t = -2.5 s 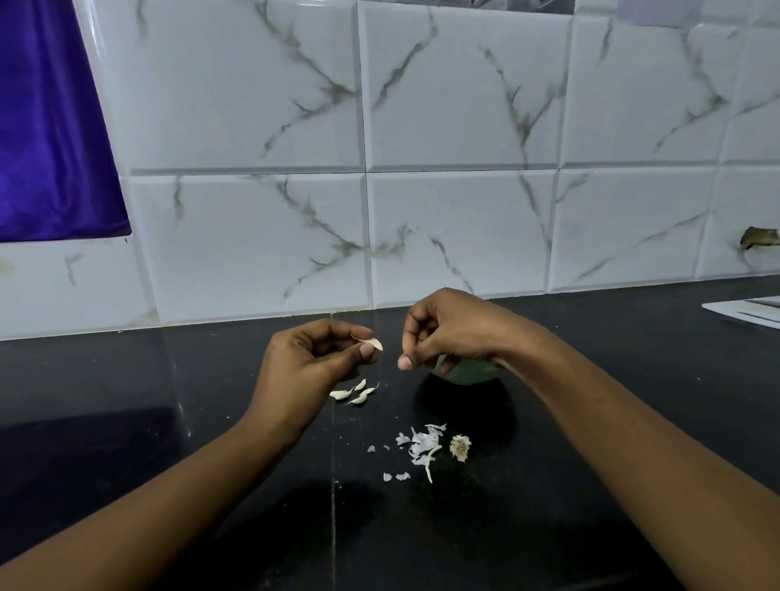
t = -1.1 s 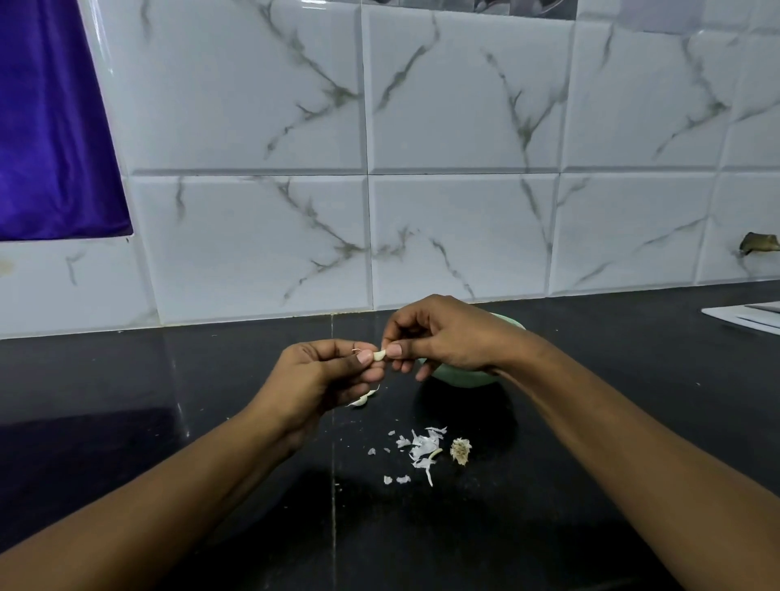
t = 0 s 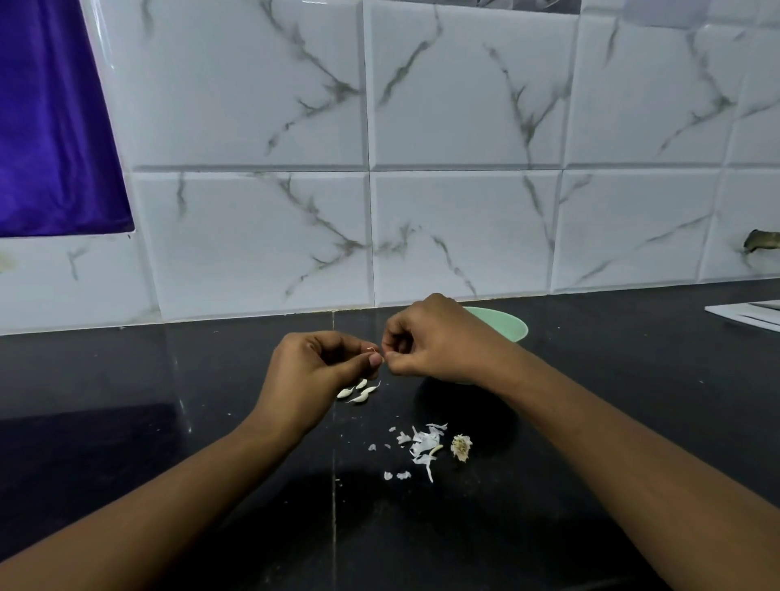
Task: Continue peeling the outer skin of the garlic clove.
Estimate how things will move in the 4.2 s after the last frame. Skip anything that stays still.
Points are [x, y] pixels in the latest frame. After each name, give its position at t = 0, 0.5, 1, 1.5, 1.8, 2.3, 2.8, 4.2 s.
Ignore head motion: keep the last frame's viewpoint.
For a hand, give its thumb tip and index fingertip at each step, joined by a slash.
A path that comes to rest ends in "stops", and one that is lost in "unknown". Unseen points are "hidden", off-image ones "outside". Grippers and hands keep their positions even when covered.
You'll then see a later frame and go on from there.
small garlic clove: [377, 355] [376, 357] [382, 356] [381, 348] [366, 326] [365, 321] [366, 320] [375, 339]
left hand: [379, 359]/[377, 353] [374, 361]/[378, 354] [376, 359]/[376, 351] [373, 352]/[371, 348] [357, 333]/[356, 327] [357, 327]/[354, 322] [358, 327]/[355, 322] [370, 344]/[367, 334]
right hand: [384, 358]/[384, 357] [372, 367]/[384, 363] [406, 343]/[421, 364] [402, 344]/[391, 338] [368, 331]/[369, 322] [367, 323]/[377, 315] [371, 322]/[378, 320] [386, 353]/[397, 342]

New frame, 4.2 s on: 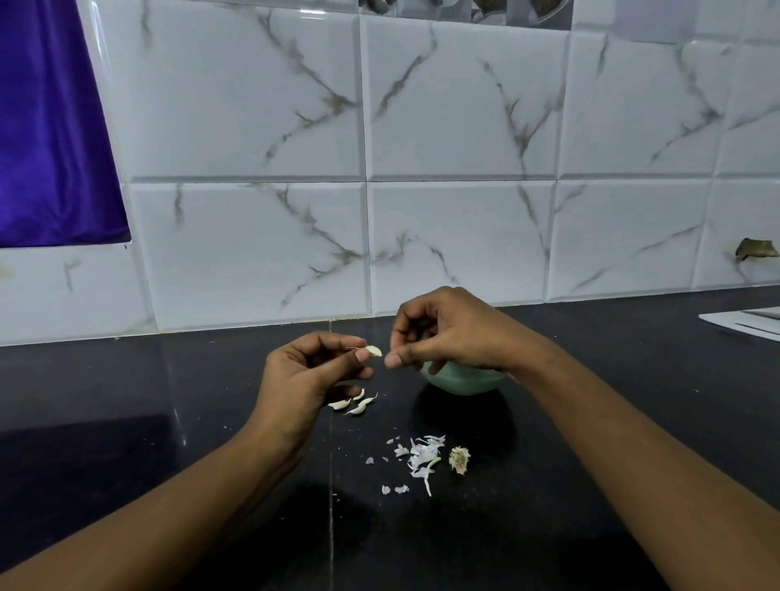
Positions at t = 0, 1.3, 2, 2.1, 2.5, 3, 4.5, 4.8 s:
right hand: [384, 366]/[395, 354] [378, 343]/[379, 351] [381, 344]/[375, 343] [376, 353]/[374, 352] [374, 350]/[374, 345] [374, 349]/[372, 341] [368, 350]/[372, 316] [364, 353]/[371, 308]

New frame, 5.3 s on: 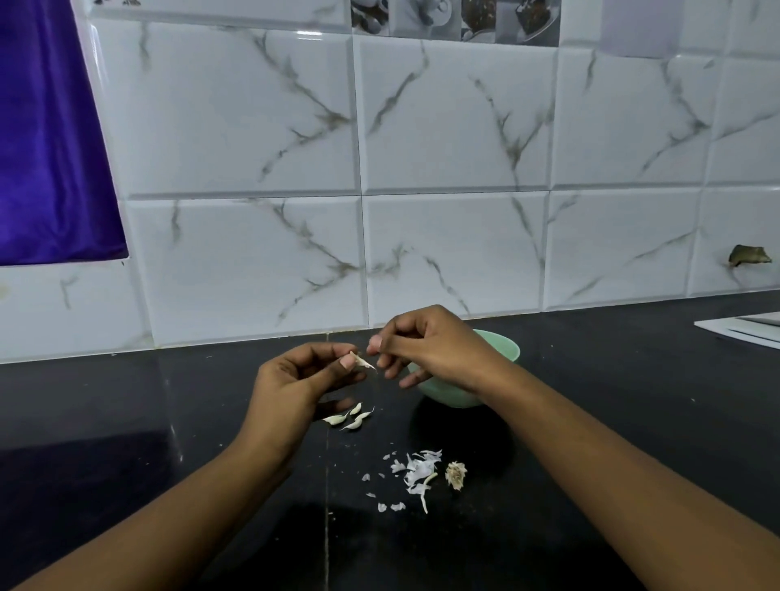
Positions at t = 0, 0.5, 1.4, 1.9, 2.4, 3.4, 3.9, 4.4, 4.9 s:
left hand: [354, 359]/[356, 351] [352, 359]/[353, 354] [349, 360]/[356, 363] [358, 363]/[362, 358] [358, 365]/[362, 357] [357, 361]/[360, 357] [356, 366]/[361, 369] [358, 369]/[367, 368] [352, 360]/[361, 360]
right hand: [369, 342]/[368, 353] [358, 364]/[362, 374] [359, 390]/[356, 361] [365, 373]/[373, 363] [362, 374]/[368, 362] [359, 363]/[360, 355] [356, 360]/[361, 360] [360, 356]/[363, 359] [361, 365]/[364, 363]

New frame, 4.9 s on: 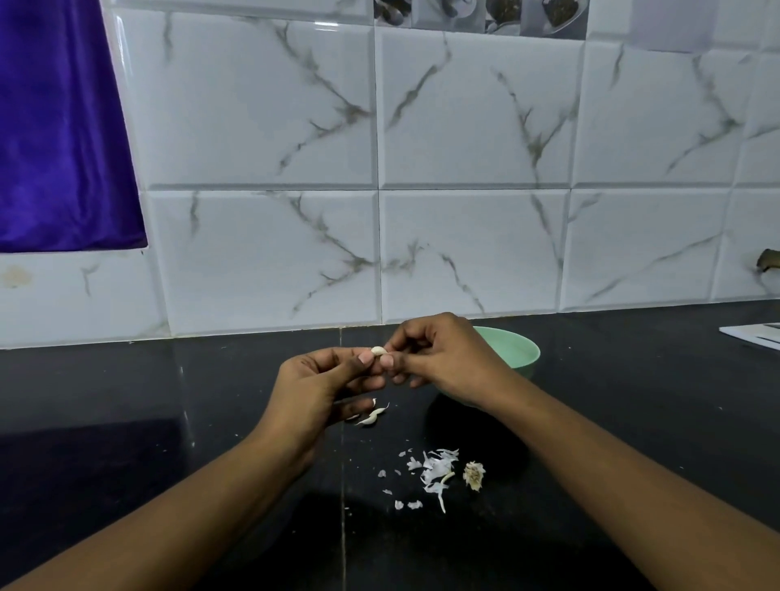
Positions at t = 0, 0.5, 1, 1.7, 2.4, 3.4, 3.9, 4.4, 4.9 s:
right hand: [379, 360]/[383, 359] [382, 349]/[380, 362] [380, 357]/[382, 352] [382, 378]/[384, 354] stops

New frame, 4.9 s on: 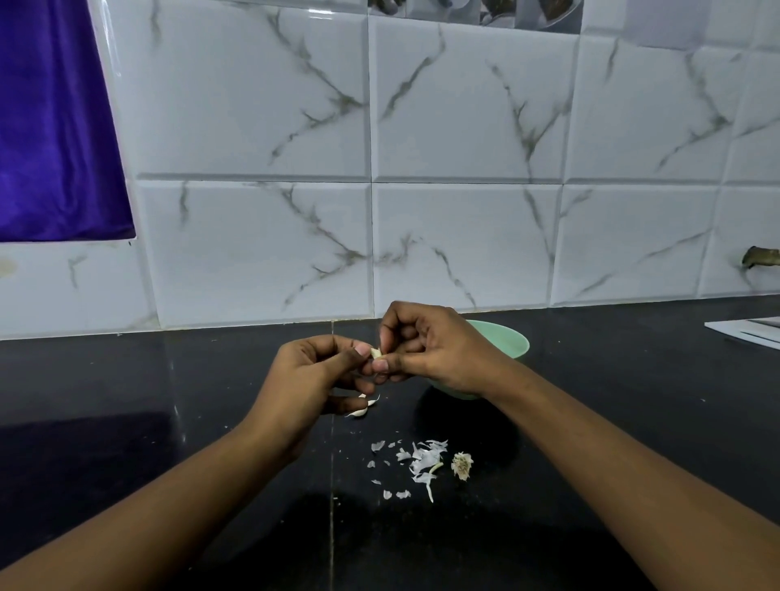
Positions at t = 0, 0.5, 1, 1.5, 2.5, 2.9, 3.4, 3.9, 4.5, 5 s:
small garlic clove: [375, 353] [375, 351] [371, 352] [371, 349] [371, 345] [371, 350] [368, 353] [369, 348] [370, 346] [363, 338]
left hand: [368, 347]/[374, 359] [365, 346]/[371, 355] [369, 354]/[369, 356] [370, 353]/[373, 353] [364, 344]/[376, 355] [366, 352]/[373, 357] [361, 352]/[367, 354] [366, 350]/[370, 350] [364, 350]/[368, 351] [352, 331]/[360, 341]
right hand: [372, 366]/[381, 347] [373, 365]/[379, 350] [373, 353]/[365, 344] [370, 346]/[375, 350] [376, 345]/[376, 341] [380, 343]/[380, 339] [375, 343]/[375, 344] [371, 341]/[375, 343] [370, 336]/[374, 347] [377, 324]/[377, 328]

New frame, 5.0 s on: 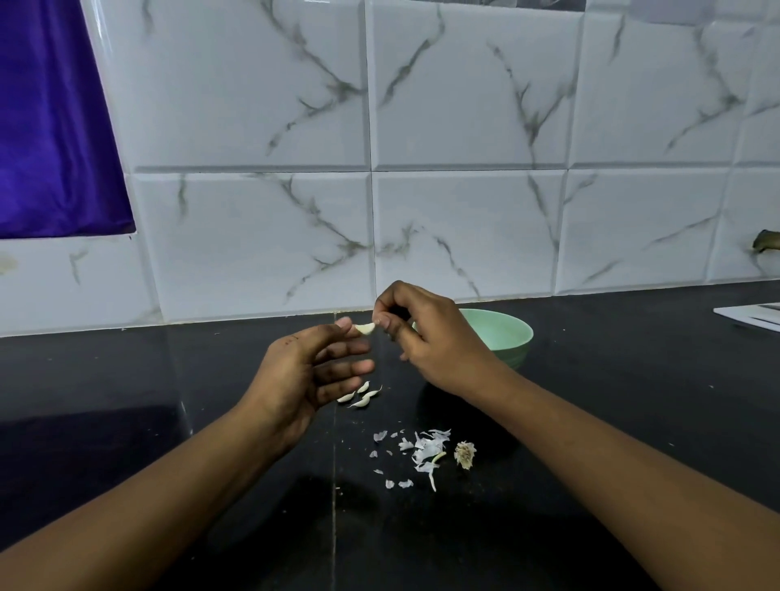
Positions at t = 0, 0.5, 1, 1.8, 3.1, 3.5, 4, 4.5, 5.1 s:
small garlic clove: [363, 328] [368, 329] [369, 327] [369, 332] [381, 361] [382, 357] [385, 362] [382, 358] [384, 352]
left hand: [352, 321]/[360, 331] [363, 333]/[367, 329] [364, 335]/[368, 326] [366, 339]/[364, 329] [377, 369]/[379, 359] [379, 359]/[384, 351] [381, 362]/[386, 360] [376, 358]/[384, 357] [376, 352]/[381, 351]
right hand: [377, 313]/[377, 317] [369, 315]/[366, 329] [372, 315]/[369, 329] [371, 324]/[370, 333] [409, 344]/[392, 357] [383, 364]/[378, 348] [385, 373]/[387, 359] [383, 367]/[382, 351] [400, 368]/[404, 357]

